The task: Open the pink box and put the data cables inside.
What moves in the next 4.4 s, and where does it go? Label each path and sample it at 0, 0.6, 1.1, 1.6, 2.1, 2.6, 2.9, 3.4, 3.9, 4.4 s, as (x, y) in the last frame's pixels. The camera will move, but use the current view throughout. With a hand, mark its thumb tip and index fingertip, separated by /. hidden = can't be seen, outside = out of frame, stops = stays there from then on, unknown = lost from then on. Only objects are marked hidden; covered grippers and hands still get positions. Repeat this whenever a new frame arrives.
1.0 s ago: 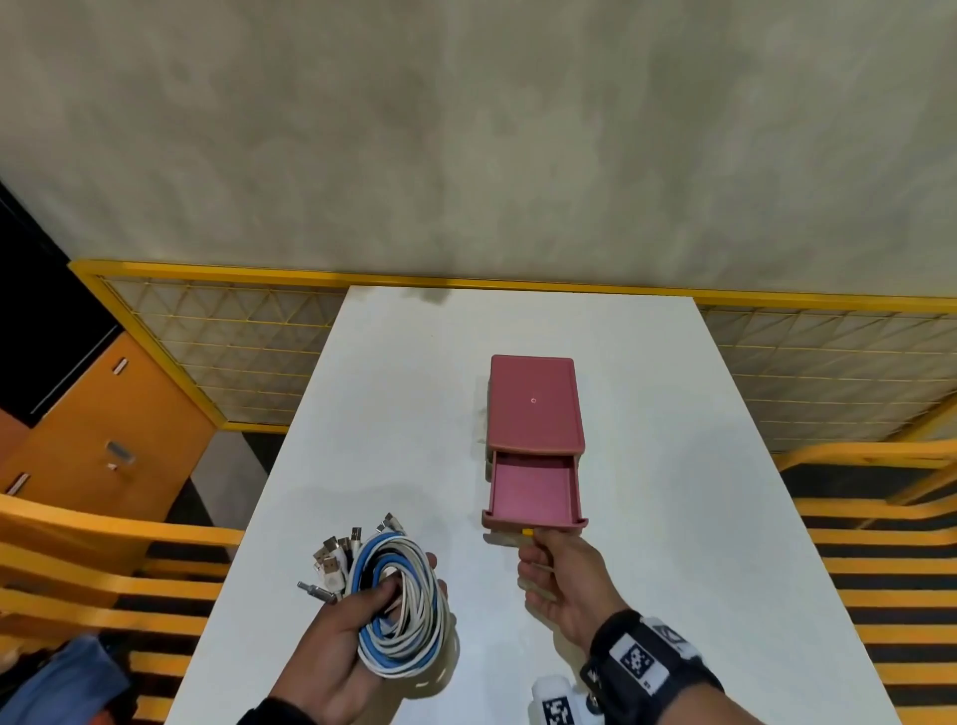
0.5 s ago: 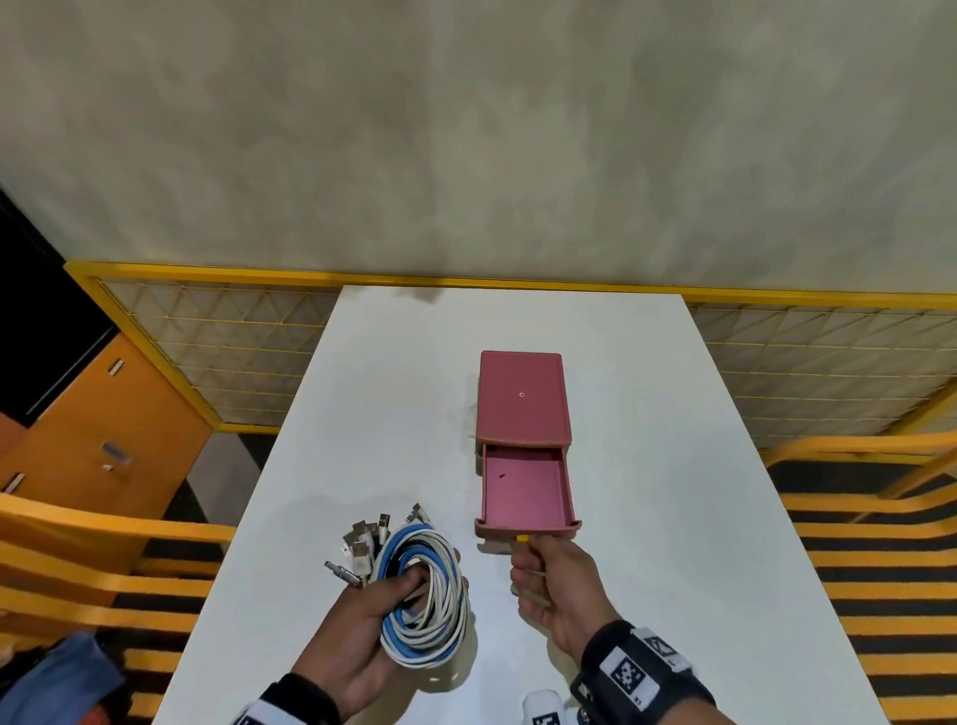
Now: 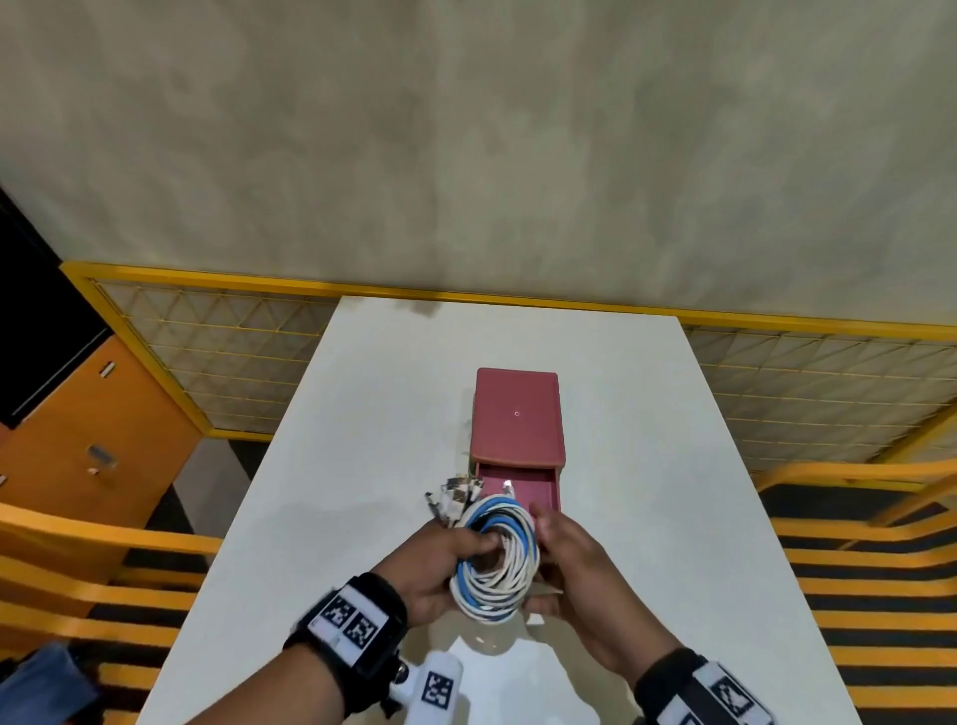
coiled bundle of white and blue data cables: (493, 555) (525, 517) (518, 524) (514, 516) (517, 512) (516, 506) (513, 504) (513, 504) (518, 497) (516, 495)
left hand: (493, 544)/(509, 541) (539, 510)/(507, 477) (493, 499)/(500, 479) (500, 487)/(496, 479) (522, 521)/(501, 483) (520, 550)/(508, 508) (504, 538)/(506, 506) (501, 572)/(507, 496) (498, 540)/(508, 493) (487, 533)/(498, 497)
right hand: (536, 519)/(516, 517) (548, 512)/(542, 518) (547, 510)/(530, 496) (543, 494)/(538, 491) (530, 492)/(528, 495) (535, 548)/(531, 525) (537, 542)/(529, 517) (527, 592)/(532, 509) (546, 539)/(532, 496) (544, 541)/(532, 502)

